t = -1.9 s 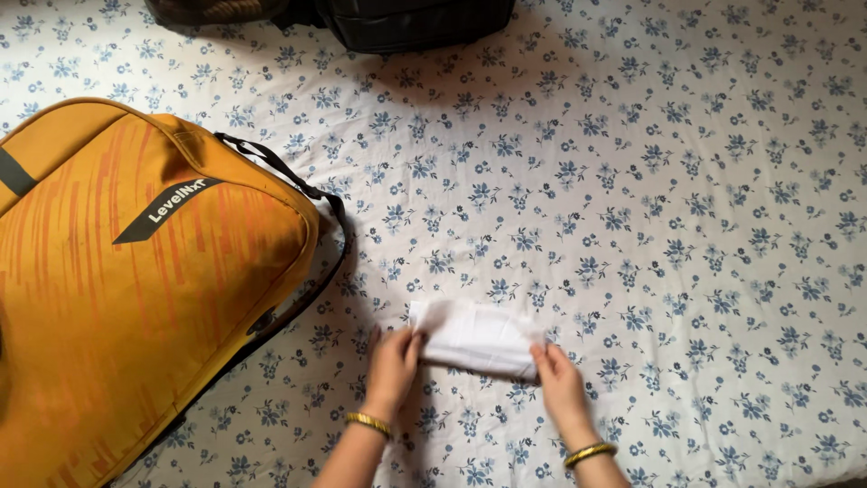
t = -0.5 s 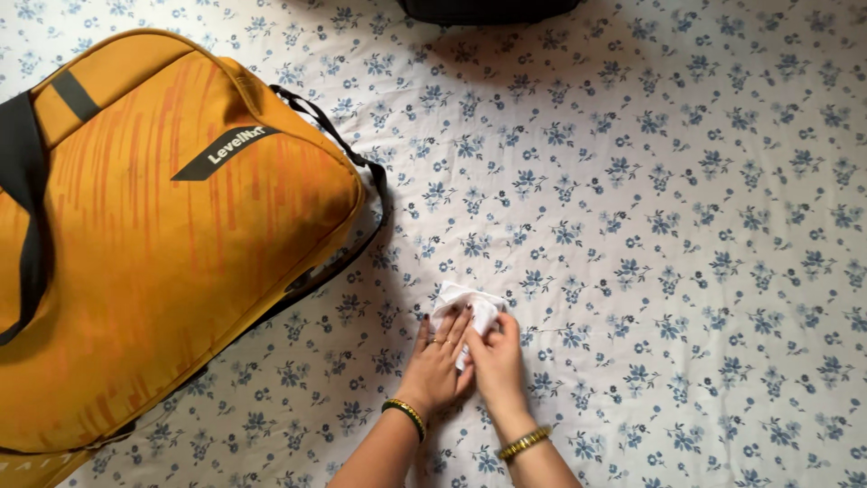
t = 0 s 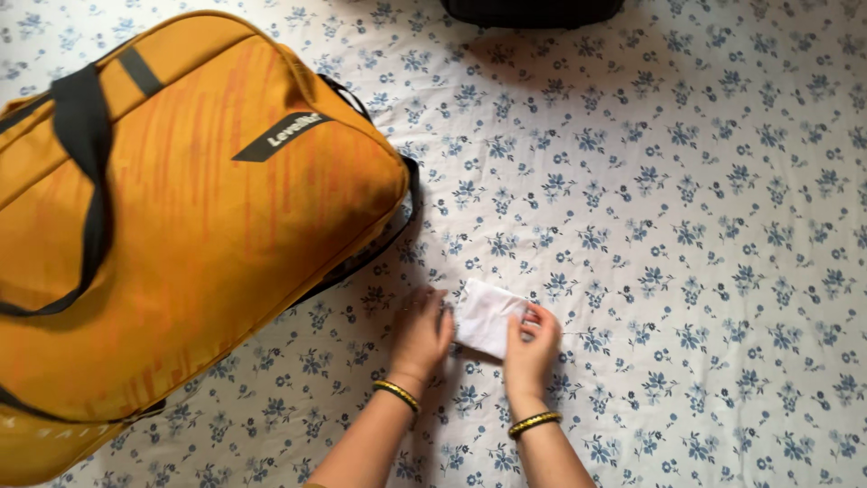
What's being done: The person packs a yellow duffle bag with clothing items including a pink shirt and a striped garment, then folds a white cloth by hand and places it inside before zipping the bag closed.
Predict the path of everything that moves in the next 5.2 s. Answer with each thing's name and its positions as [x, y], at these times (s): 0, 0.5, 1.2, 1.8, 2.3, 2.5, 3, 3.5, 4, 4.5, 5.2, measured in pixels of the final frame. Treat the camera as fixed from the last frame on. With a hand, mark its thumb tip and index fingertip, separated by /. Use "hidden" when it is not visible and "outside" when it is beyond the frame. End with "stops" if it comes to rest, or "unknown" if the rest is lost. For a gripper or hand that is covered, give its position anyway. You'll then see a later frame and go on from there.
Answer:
white cloth: [489, 319] [457, 335] [290, 379] [394, 367] [422, 401] [428, 426] [172, 480] [69, 324] [92, 341] [67, 339] [78, 297]
yellow duffle bag: [169, 230] [169, 230] [169, 230] [191, 220] [181, 227] [180, 237] [182, 228] [182, 228] [200, 236] [211, 242] [195, 238]
left hand: [448, 314]/[443, 295] [444, 329]/[454, 333] [173, 387]/[192, 360] [146, 303]/[151, 316] [29, 300]/[111, 258] outside [64, 482]/[154, 422] [27, 343]/[43, 305] [74, 349]/[15, 308] [26, 319]/[30, 257] [108, 363]/[112, 320]
right hand: [508, 322]/[523, 311] [456, 344]/[454, 337] [303, 372]/[303, 345] [411, 360]/[411, 335] [448, 394]/[440, 364] [449, 417]/[440, 383] [190, 462]/[201, 406] [89, 363]/[115, 313] [116, 364]/[137, 348] [131, 345]/[138, 324] [58, 305]/[59, 292]

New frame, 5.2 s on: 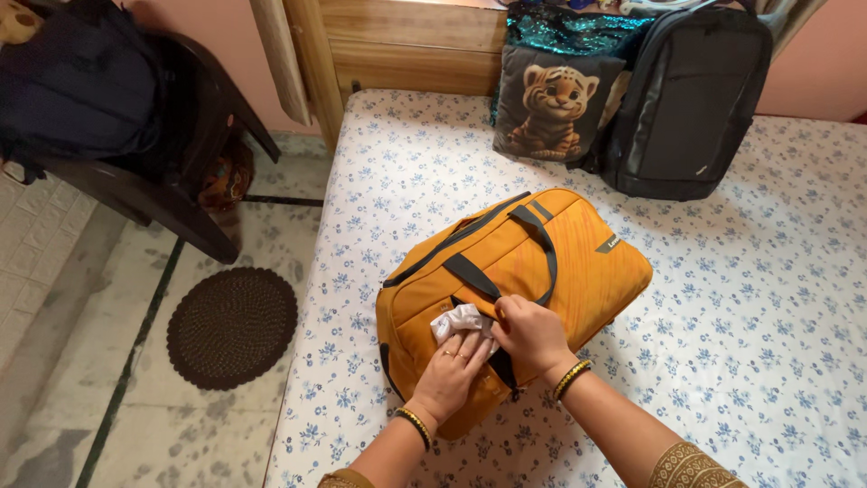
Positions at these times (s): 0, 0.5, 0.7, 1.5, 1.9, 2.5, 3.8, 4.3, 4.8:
left hand: [473, 367]/[484, 340] [491, 349]/[486, 332] [498, 347]/[496, 326] [508, 354]/[506, 355] [504, 373]/[499, 344] [489, 386]/[484, 352] [501, 371]/[502, 367] [487, 343]/[480, 340] [456, 308]/[448, 307]
right hand: [494, 322]/[501, 314] [491, 325]/[497, 319] [494, 328]/[498, 317] [496, 335]/[498, 320] [499, 338]/[501, 320] [517, 353]/[516, 342] [500, 364]/[504, 382] [517, 387]/[521, 369] [512, 386]/[514, 368]

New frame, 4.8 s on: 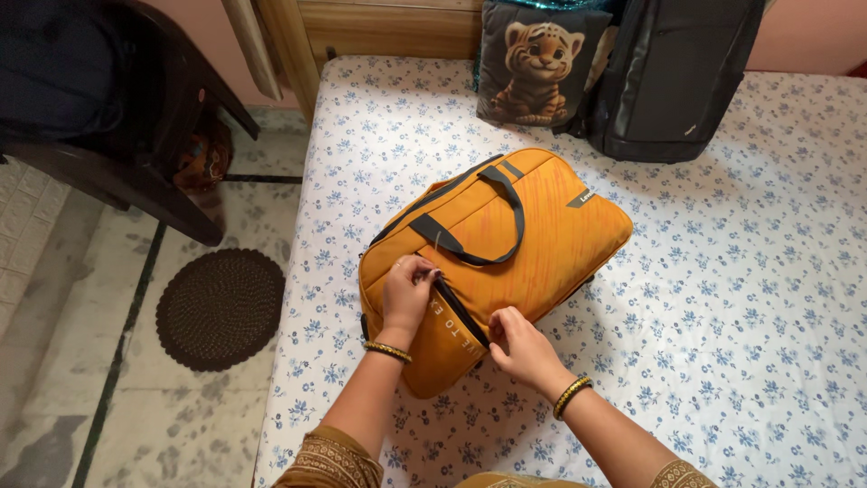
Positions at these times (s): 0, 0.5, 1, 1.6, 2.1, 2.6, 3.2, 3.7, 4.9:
yellow duffle bag: [489, 262] [487, 264] [488, 270] [492, 267] [494, 267] [494, 271] [498, 285] [520, 333] [529, 367]
left hand: [436, 271]/[428, 270] [416, 253]/[407, 256] [410, 257]/[402, 258] [409, 270]/[394, 247] [412, 267]/[388, 238] [412, 270]/[393, 257] [422, 289]/[418, 287] [499, 435]/[498, 427] [550, 389]/[504, 315]
right hand: [493, 345]/[496, 328] [493, 347]/[495, 331] [496, 344]/[498, 333] [458, 357]/[451, 317] [456, 353]/[454, 301] [479, 296]/[475, 262] [514, 327]/[511, 307] [567, 340]/[574, 325] [531, 275]/[548, 236]

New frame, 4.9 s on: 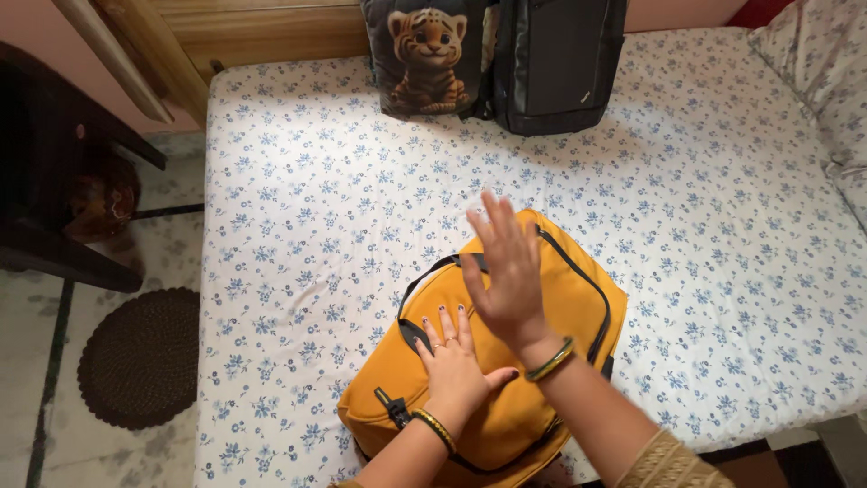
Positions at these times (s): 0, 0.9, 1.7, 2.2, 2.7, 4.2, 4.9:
yellow duffle bag: [490, 355] [490, 349] [482, 370] [476, 365] [517, 337] [523, 341] [631, 442]
left hand: [515, 372]/[456, 307] [406, 314]/[386, 290] [536, 383]/[536, 350] [496, 355]/[500, 350] [521, 340]/[513, 350] [485, 304]/[492, 337] [640, 342]/[617, 373]
right hand: [469, 263]/[477, 220] [588, 351]/[588, 374] [552, 319]/[514, 323] [519, 336]/[496, 330] [518, 306]/[505, 300] [563, 271]/[547, 280] [766, 408]/[736, 414]

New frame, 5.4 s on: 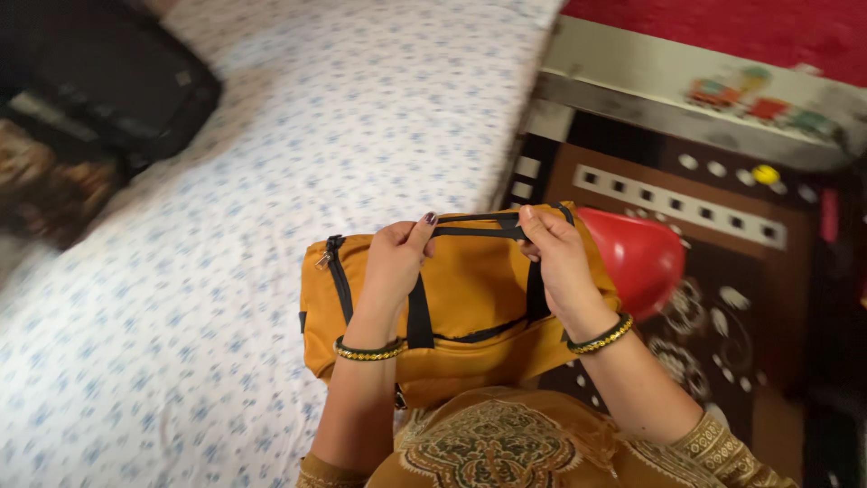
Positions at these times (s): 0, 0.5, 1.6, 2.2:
yellow duffle bag: [458, 301] [659, 260] [832, 198] outside
left hand: [430, 216]/[427, 253] [651, 171]/[628, 205] [848, 150]/[816, 167] [866, 108]/[836, 131]
right hand: [528, 208]/[521, 230] [775, 193]/[750, 216] outside outside

